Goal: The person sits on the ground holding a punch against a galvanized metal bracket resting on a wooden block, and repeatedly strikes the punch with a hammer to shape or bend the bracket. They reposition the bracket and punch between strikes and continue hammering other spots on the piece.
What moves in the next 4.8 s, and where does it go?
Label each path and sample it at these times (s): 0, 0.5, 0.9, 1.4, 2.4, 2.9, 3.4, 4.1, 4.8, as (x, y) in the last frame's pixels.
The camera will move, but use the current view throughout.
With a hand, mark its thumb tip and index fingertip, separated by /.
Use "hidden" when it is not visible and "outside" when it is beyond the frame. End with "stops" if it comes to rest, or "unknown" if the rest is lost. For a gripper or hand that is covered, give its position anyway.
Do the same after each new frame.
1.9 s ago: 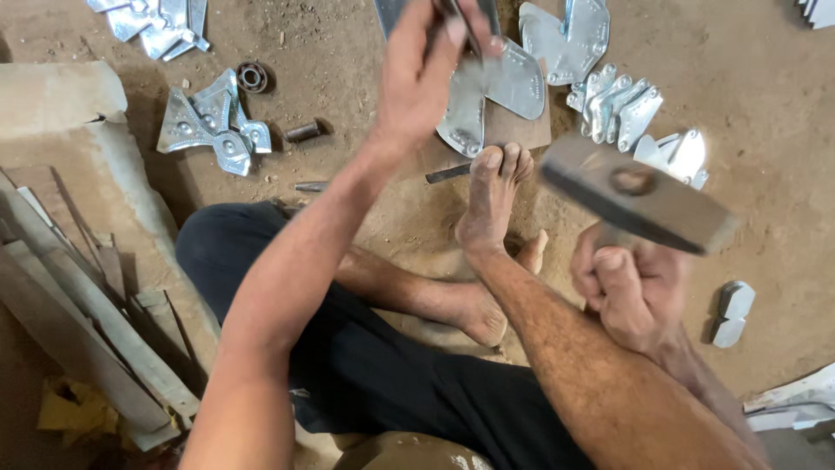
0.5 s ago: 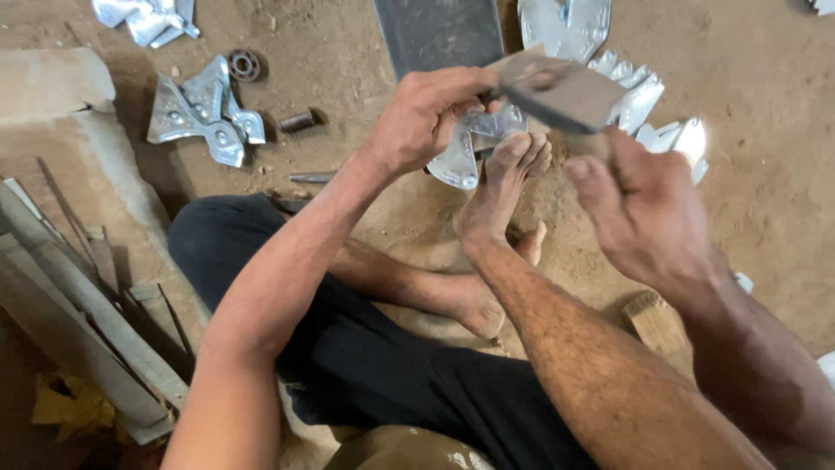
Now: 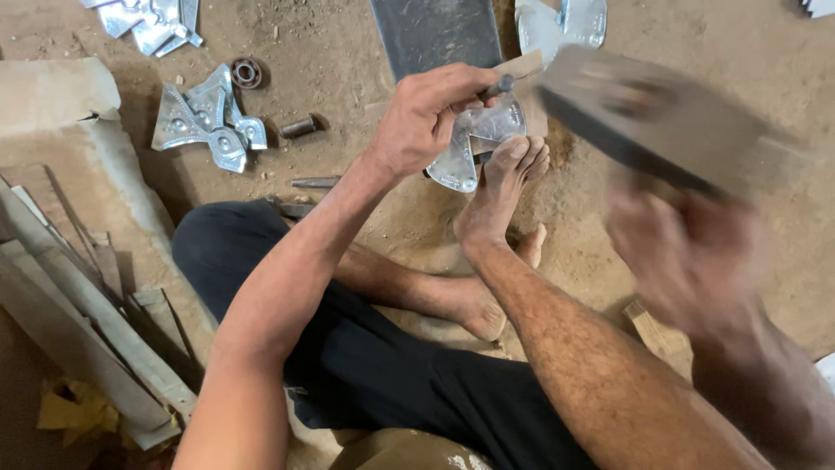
steel hammer with wooden handle: (659, 150) (610, 202) (643, 201) (613, 186) (692, 147) (541, 120) (560, 215) stops
dark steel punch: (493, 90) (410, 16) (471, 89) (408, 46) (451, 100) (450, 97) (392, 82) (438, 105) (418, 70)
V-shaped galvanized bracket: (472, 133) (472, 133) (469, 140) (554, 32) stops
rounded galvanized bracket with rivets: (672, 151) (672, 151) (672, 151) (672, 151) (672, 151) (672, 151) (672, 151) (672, 151) (696, 162)
thin brown wooden board: (517, 102) (517, 102) (517, 102) (517, 102) (517, 102) (517, 102) (517, 102) (491, 111) (483, 89)
left hand: (467, 95)/(506, 68) (437, 34)/(439, 16) (449, 134)/(464, 84) (416, 73)/(424, 34) (433, 107)/(459, 86) (425, 100)/(457, 81) (411, 91)/(390, 55) (460, 172)/(437, 96) (446, 146)/(430, 53)
right hand: (633, 188)/(608, 196) (603, 229)/(581, 246) (627, 238)/(597, 251) (598, 225)/(579, 247) (677, 142)/(626, 153) (556, 175)/(560, 193) (565, 204)/(584, 183) outside (692, 124)/(744, 82)

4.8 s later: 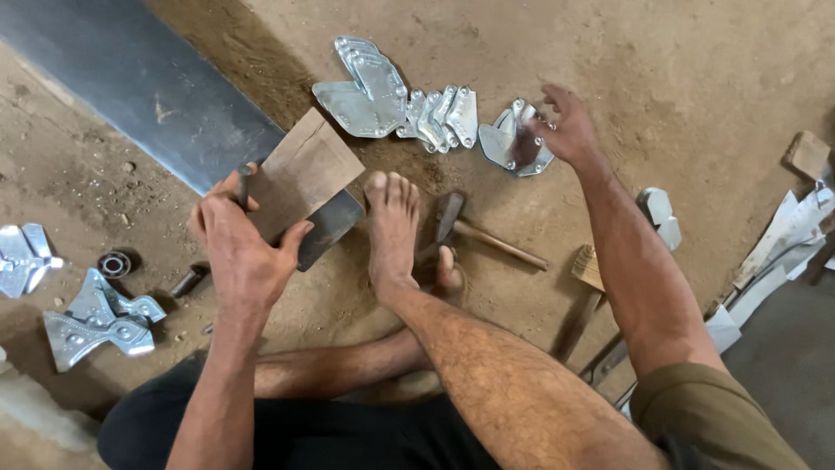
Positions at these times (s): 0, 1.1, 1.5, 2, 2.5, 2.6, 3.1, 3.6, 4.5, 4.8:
steel hammer with wooden handle: (476, 235) (476, 235) (476, 235) (454, 225) (481, 206) (467, 195) (363, 114) (341, 109) (368, 128) (355, 112)
dark steel punch: (243, 187) (227, 154) (245, 176) (231, 157) (253, 166) (256, 162) (278, 163) (283, 163) (292, 169) (292, 170)
rounded galvanized bracket with rivets: (524, 137) (274, 211) (272, 221) (236, 245) stops
thin brown wooden board: (298, 178) (260, 168) (291, 183) (285, 195) stops
left hand: (311, 231)/(243, 170) (303, 204)/(231, 173) (305, 206)/(246, 189) (244, 171)/(232, 144) (266, 174)/(257, 145) (266, 175)/(256, 146) (269, 173)/(263, 139) (275, 178)/(275, 149) (278, 182)/(282, 154) (281, 183)/(285, 152)
right hand: (510, 105)/(526, 56) (266, 161)/(250, 94) (302, 180)/(305, 133) (433, 220)/(447, 188) (482, 226)/(489, 211) (464, 225)/(470, 206) (362, 180)/(390, 192) (383, 161)/(413, 180) (390, 172)/(415, 191) (384, 166)/(419, 185)

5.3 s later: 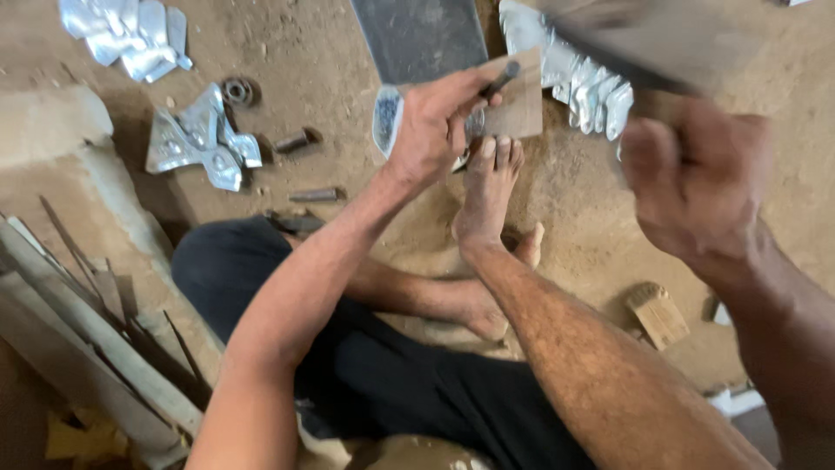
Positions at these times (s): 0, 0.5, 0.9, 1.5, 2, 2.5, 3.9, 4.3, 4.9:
steel hammer with wooden handle: (652, 68) (624, 79) (699, 112) (653, 73) (586, 176) (564, 188) (631, 133) (576, 107) (656, 129)
dark steel punch: (496, 85) (451, 42) (482, 76) (492, 81) (423, 19) (396, 86) (493, 100) (489, 106) (493, 111)
rounded galvanized bracket with rivets: (429, 125) (429, 125) (429, 125) (429, 125) (429, 125) (444, 136) (427, 143) stops
thin brown wooden board: (502, 104) (502, 104) (502, 104) (502, 104) (502, 104) (472, 76) stops
left hand: (476, 88)/(499, 63) (468, 69)/(492, 45) (471, 81)/(497, 62) (478, 88)/(507, 67) (457, 21)/outside (447, 138)/(393, 110) (458, 108)/(493, 81) (457, 115)/(494, 92) (455, 121)/(492, 97)
right hand: (639, 133)/(651, 165) (625, 140)/(616, 173) (638, 151)/(622, 185) (617, 139)/(601, 171) (569, 182)/(581, 194) (538, 182)/(563, 172) (614, 178)/(605, 186) (583, 158)/(593, 187) (644, 173)/(630, 209)

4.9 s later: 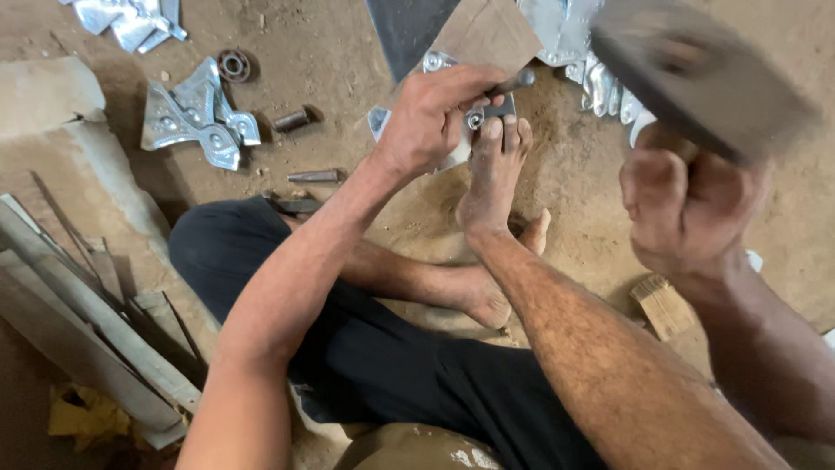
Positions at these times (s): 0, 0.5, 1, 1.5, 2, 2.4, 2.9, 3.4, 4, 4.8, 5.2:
steel hammer with wooden handle: (689, 104) (700, 126) (640, 124) (582, 96) (606, 99) (600, 105) (580, 169) (580, 169) (564, 153) (636, 118) (673, 72)
dark steel punch: (504, 86) (504, 93) (468, 47) (484, 89) (495, 96) (490, 89) (445, 8) (314, 2) (393, 14) (485, 52) (489, 48)
rounded galvanized bracket with rivets: (433, 117) (433, 117) (433, 117) (433, 117) (433, 117) (433, 117) (449, 115) (410, 66) (426, 93) stops
thin brown wooden board: (480, 42) (480, 42) (480, 42) (480, 42) (480, 42) (480, 42) (485, 47) (474, 79) (487, 99) stops
left hand: (462, 97)/(504, 71) (461, 100)/(504, 76) (470, 70)/(494, 54) (467, 88)/(496, 70) (471, 98)/(499, 76) (471, 88)/(500, 66) (461, 95)/(426, 32) outside (404, 4)/outside (462, 62)/(485, 32) (463, 66)/(496, 31)
right hand: (668, 155)/(647, 195) (623, 158)/(616, 181) (632, 176)/(608, 204) (615, 165)/(611, 197) (597, 165)/(603, 193) (593, 161)/(595, 194) (559, 39)/outside (412, 32)/outside (539, 128)/(568, 107) (623, 167)/(604, 185) (661, 144)/(648, 175)

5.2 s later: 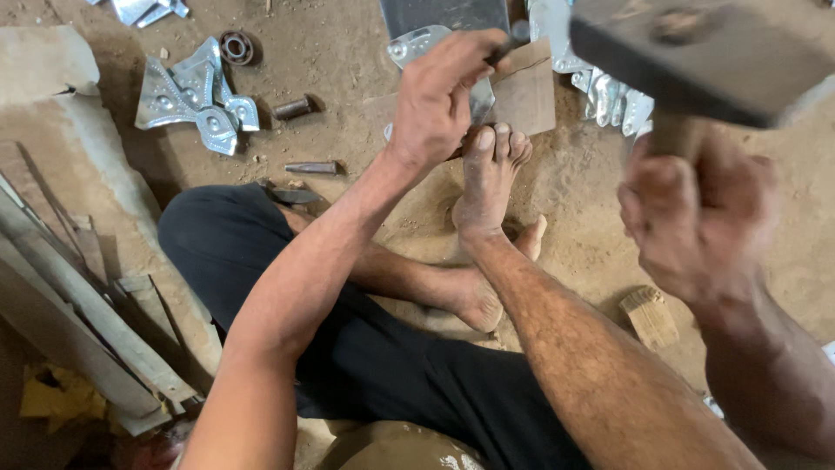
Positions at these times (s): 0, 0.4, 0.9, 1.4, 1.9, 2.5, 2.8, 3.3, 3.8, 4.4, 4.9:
steel hammer with wooden handle: (689, 85) (643, 38) (652, 40) (676, 61) (706, 63) (656, 99) (636, 106) (733, 105) (765, 94) (554, 178) (541, 188)
dark steel punch: (504, 47) (505, 58) (508, 61) (509, 67) (512, 70) (463, 32) (493, 53) (497, 72) (495, 67) (445, 32) (401, 0)
rounded galvanized bracket with rivets: (444, 81) (444, 81) (444, 81) (444, 81) (444, 81) (444, 81) (444, 81) (444, 81) (444, 81) (444, 81) (436, 96)
left hand: (475, 63)/(513, 29) (470, 69)/(509, 30) (473, 69)/(514, 37) (472, 75)/(510, 45) (474, 81)/(516, 47) (463, 40)/(485, 10) (473, 60)/(499, 34) (468, 74)/(509, 48) (471, 72)/(508, 44) (478, 49)/outside (475, 85)/(408, 11)
right hand: (673, 157)/(655, 187) (639, 145)/(644, 176) (650, 127)/(645, 166) (658, 130)/(646, 173) (676, 141)/(649, 175) (638, 156)/(610, 198) (695, 153)/(613, 203) (720, 190)/(673, 219) (673, 164)/(636, 191) (554, 168)/(575, 161) outside

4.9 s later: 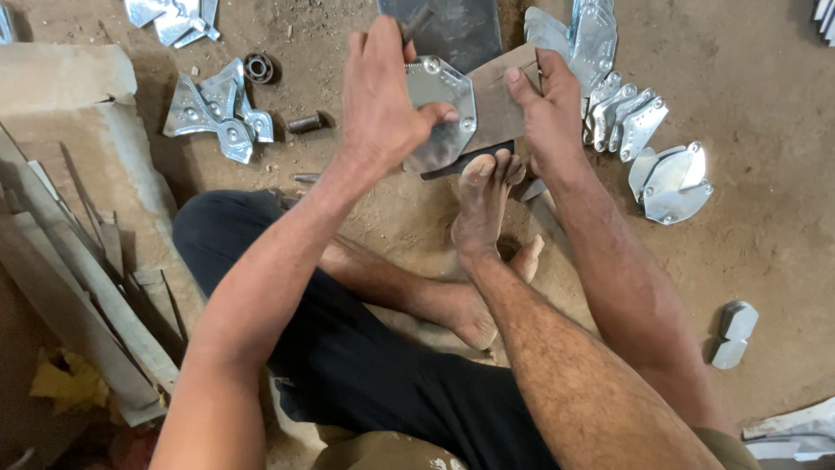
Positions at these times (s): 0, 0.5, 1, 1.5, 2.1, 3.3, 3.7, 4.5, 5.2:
steel hammer with wooden handle: (540, 206) (547, 188) (588, 199) (660, 134) (580, 101) (695, 148) (623, 103) (707, 158) (615, 147)
dark steel punch: (412, 26) (422, 43) (490, 91) (505, 95) (503, 96) (514, 107) (499, 84) (505, 96) (496, 88)
left hand: (480, 106)/(418, 36) (454, 42)/(453, 18) (473, 101)/(500, 75) (482, 96)/(513, 73) (483, 99)/(513, 74) (499, 109)/(518, 87) (489, 81)/(518, 72) (489, 98)/(524, 80) (491, 81)/(518, 67)
right hand: (484, 24)/outside (535, 163)/(557, 145) (584, 229)/(595, 229) (619, 180)/(617, 200) (620, 169)/(616, 199) (634, 178)/(628, 209) (628, 184)/(617, 207) (710, 219)/(652, 247) (601, 203)/(596, 231)

